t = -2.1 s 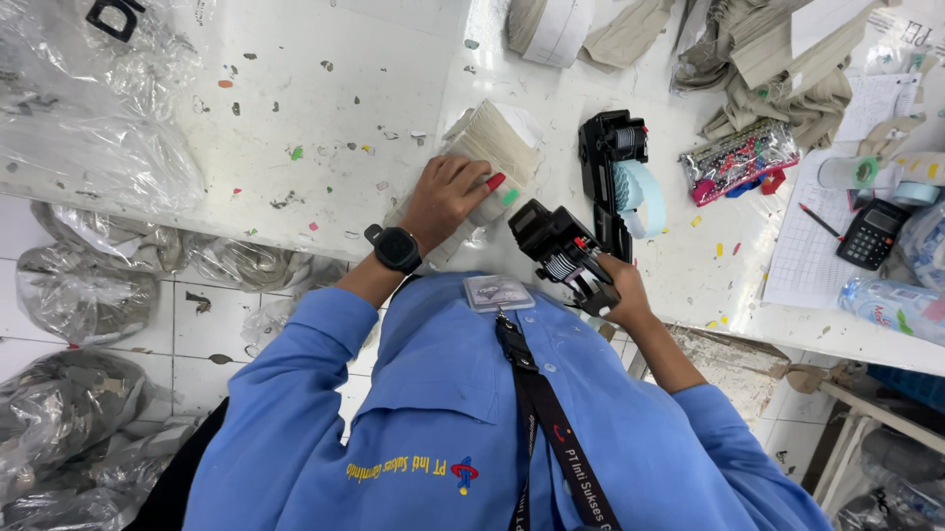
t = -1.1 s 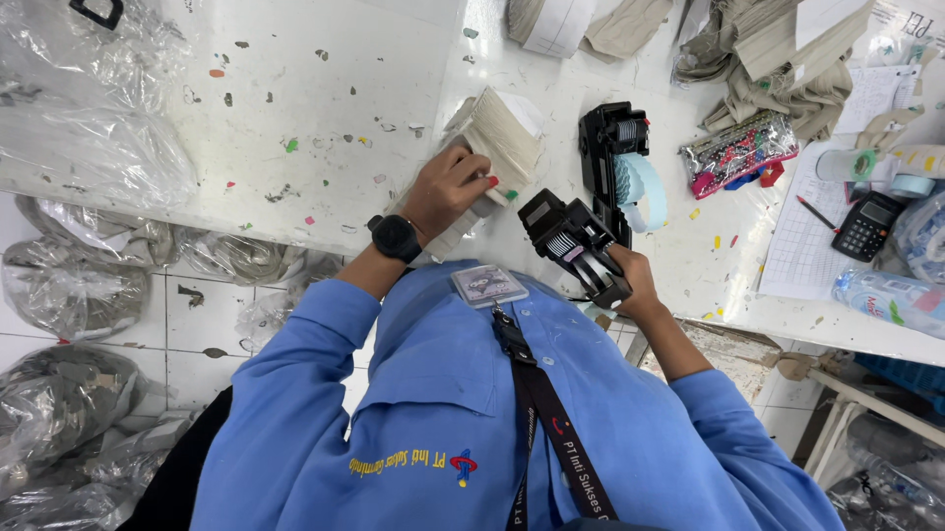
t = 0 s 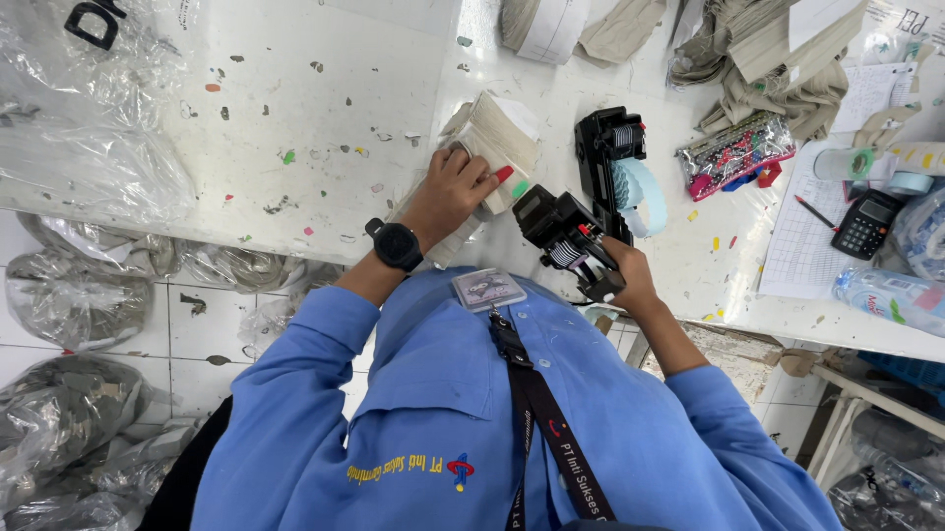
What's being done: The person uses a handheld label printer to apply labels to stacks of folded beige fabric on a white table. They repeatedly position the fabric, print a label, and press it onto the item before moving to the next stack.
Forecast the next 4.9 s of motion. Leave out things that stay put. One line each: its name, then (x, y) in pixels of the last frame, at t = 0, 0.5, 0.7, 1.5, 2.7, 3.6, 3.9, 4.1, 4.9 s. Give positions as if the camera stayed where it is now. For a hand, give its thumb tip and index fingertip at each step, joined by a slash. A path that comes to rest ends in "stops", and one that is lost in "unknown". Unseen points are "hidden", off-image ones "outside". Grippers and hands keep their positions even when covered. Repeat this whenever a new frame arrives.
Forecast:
black label gun with dark roll cover: (569, 240) (578, 243) (578, 243) (610, 243) (657, 324) (671, 339) (680, 344) (696, 345) (761, 367)
stack of folded beige fabric with white paper band: (486, 155) (486, 155) (487, 157) (464, 176) (474, 181) stops
left hand: (490, 169)/(483, 186) (492, 171)/(484, 184) (497, 178)/(486, 191) (455, 274)/(451, 263) (637, 340)/(656, 288) (644, 343)/(664, 298) (653, 345)/(678, 300) (666, 359)/(694, 303) (731, 375)/(774, 329)
right hand: (583, 261)/(584, 253) (587, 273)/(589, 255) (583, 281)/(592, 264) (595, 304)/(614, 282) (733, 347)/(714, 352) (756, 359)/(722, 363) (771, 354)/(740, 385) (841, 398)/(744, 385) (855, 420)/(792, 409)

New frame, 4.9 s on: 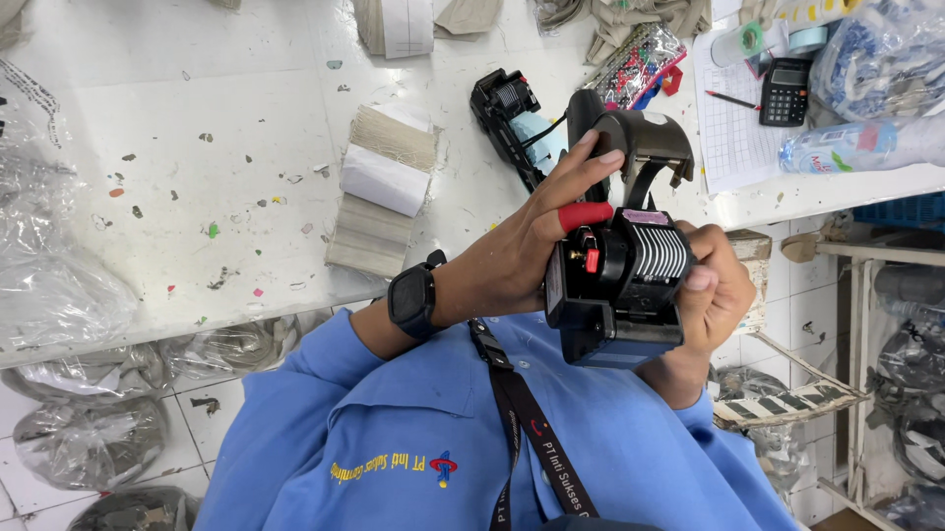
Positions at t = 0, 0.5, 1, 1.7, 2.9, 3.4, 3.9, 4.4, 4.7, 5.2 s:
black label gun with dark roll cover: (620, 254) (612, 257) (601, 251) (592, 242) (598, 242) (657, 304) (646, 183) (635, 152) stops
left hand: (599, 272)/(607, 214) (593, 276)/(604, 217) (577, 275)/(588, 210) (575, 277)/(574, 204) (586, 286)/(585, 206) (608, 370)/(670, 225) (419, 228)/(381, 201) (390, 232)/(331, 212) (374, 234)/(326, 225) (380, 203)/(359, 168)
right hand: (704, 268)/(675, 283) (685, 268)/(663, 275) (682, 252)/(666, 290) (661, 260)/(658, 241) (673, 265)/(657, 245) (673, 287)/(658, 281) (628, 213)/(666, 217) (530, 169)/(553, 151) (532, 161)/(555, 149) (523, 163)/(548, 148)

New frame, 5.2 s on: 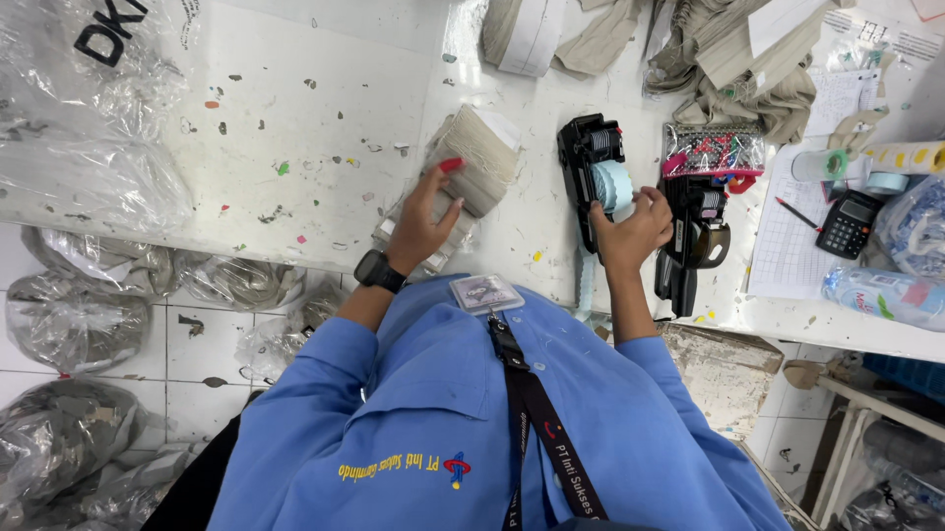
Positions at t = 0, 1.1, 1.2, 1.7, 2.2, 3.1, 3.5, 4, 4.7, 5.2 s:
black label gun with light blue label roll: (598, 176) (581, 175) (581, 176) (584, 175) hidden outside hidden hidden hidden (544, 215)
left hand: (463, 198)/(459, 159) (421, 200)/(406, 205) (428, 204)/(408, 200) (518, 166)/(503, 144) (632, 293)/(662, 181) (692, 280)/(718, 224) (682, 267)/(707, 220) (674, 274)/(702, 226) (613, 295)/(687, 173) (475, 177)/(473, 173)
right hand: (600, 206)/(629, 200) (575, 215)/(622, 197) (575, 215)/(628, 198) (577, 205)/(603, 209) (668, 278)/(721, 178) (786, 310)/(777, 289) (787, 289)/(744, 289) (783, 300)/(746, 288) (642, 291)/(647, 254) (563, 266)/(578, 263)

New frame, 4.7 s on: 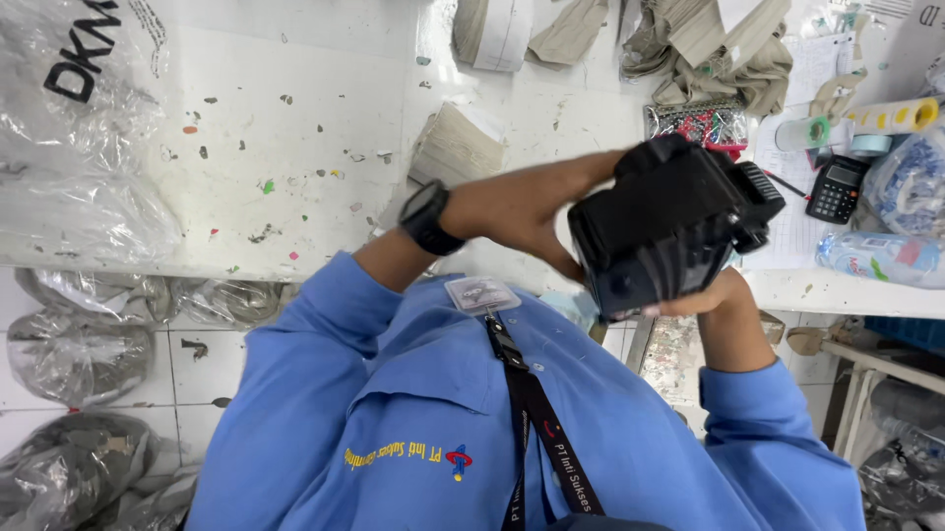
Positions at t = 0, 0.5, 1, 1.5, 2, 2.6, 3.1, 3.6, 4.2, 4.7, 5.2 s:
black label gun with light blue label roll: (667, 229) (549, 226) (539, 224) (559, 223) (543, 220) (551, 224) (540, 221) (550, 217) (549, 219) (531, 209) (551, 214)
left hand: (603, 291)/(665, 165) (460, 181)/(458, 178) (465, 190)/(459, 190) (473, 203)/(466, 202) (469, 202)/(460, 203) (464, 203)/(456, 199) (465, 194)/(458, 192) (456, 162)/(450, 167) (468, 201)/(463, 202) (457, 170)/(453, 174) (470, 197)/(464, 189)
right hand: (635, 281)/(637, 243) (557, 260)/(571, 256) (554, 253)/(559, 236) (575, 253)/(581, 239) (552, 244)/(555, 231) (576, 258)/(579, 237) (546, 248)/(553, 230) (555, 243)/(564, 232) (562, 247)/(562, 232) (559, 241)/(559, 218) (575, 243)/(576, 222)

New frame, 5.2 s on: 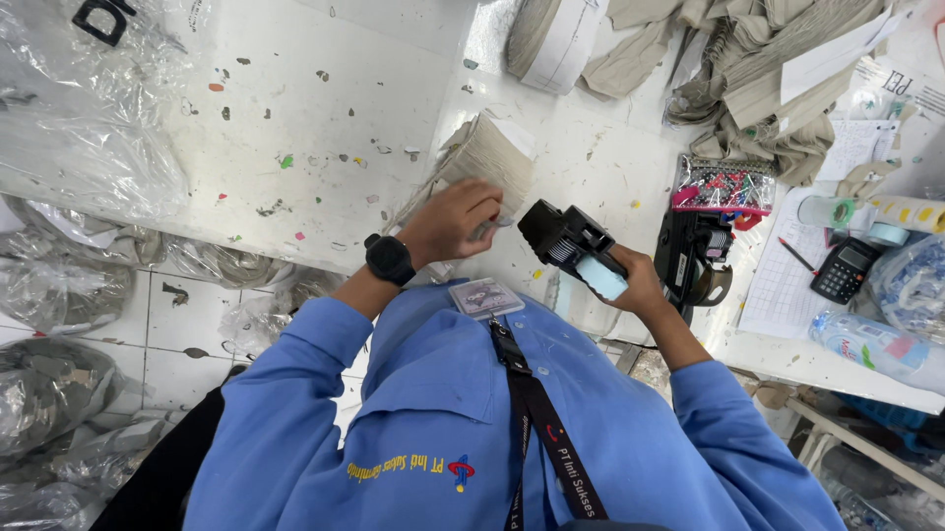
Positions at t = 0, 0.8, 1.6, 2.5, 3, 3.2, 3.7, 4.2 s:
black label gun with light blue label roll: (573, 248) (567, 245) (565, 240) (567, 242) (571, 241) (578, 244) (581, 237) (610, 206)
left hand: (499, 221)/(494, 212) (497, 219)/(490, 215) (481, 188)/(475, 191) (495, 202)/(490, 196) (487, 190)/(476, 187) (486, 195)/(478, 197) (496, 231)/(492, 213) (466, 234)/(485, 221)
right hand: (590, 282)/(596, 261) (579, 278)/(586, 260) (583, 267)/(593, 255) (573, 268)/(578, 252) (587, 272)/(599, 255) (594, 278)/(606, 267) (590, 267)/(601, 262) (600, 249)/(615, 264)

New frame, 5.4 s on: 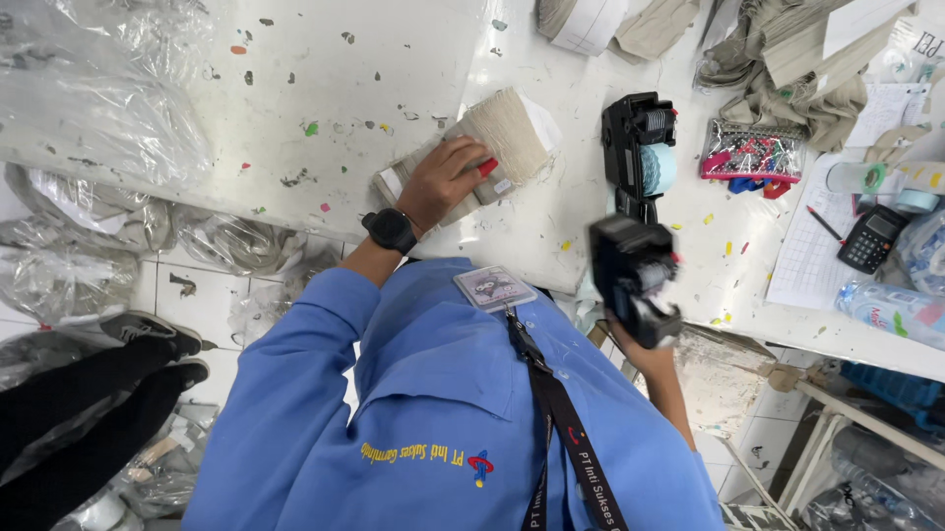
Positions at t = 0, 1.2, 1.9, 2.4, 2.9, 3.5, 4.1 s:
black label gun with dark roll cover: (635, 280) (558, 241) (563, 239) (563, 236) (576, 246) (574, 239) (571, 235)
left hand: (489, 173)/(483, 170) (500, 159)/(491, 159) (504, 159)/(491, 161) (511, 168)/(505, 165) (510, 183)/(500, 178) (503, 168)/(493, 167) (506, 178)/(497, 175)
right hand: (590, 316)/(612, 299) (563, 275)/(572, 249) (570, 270)/(580, 254) (552, 271)/(565, 249) (579, 275)/(588, 261) stops

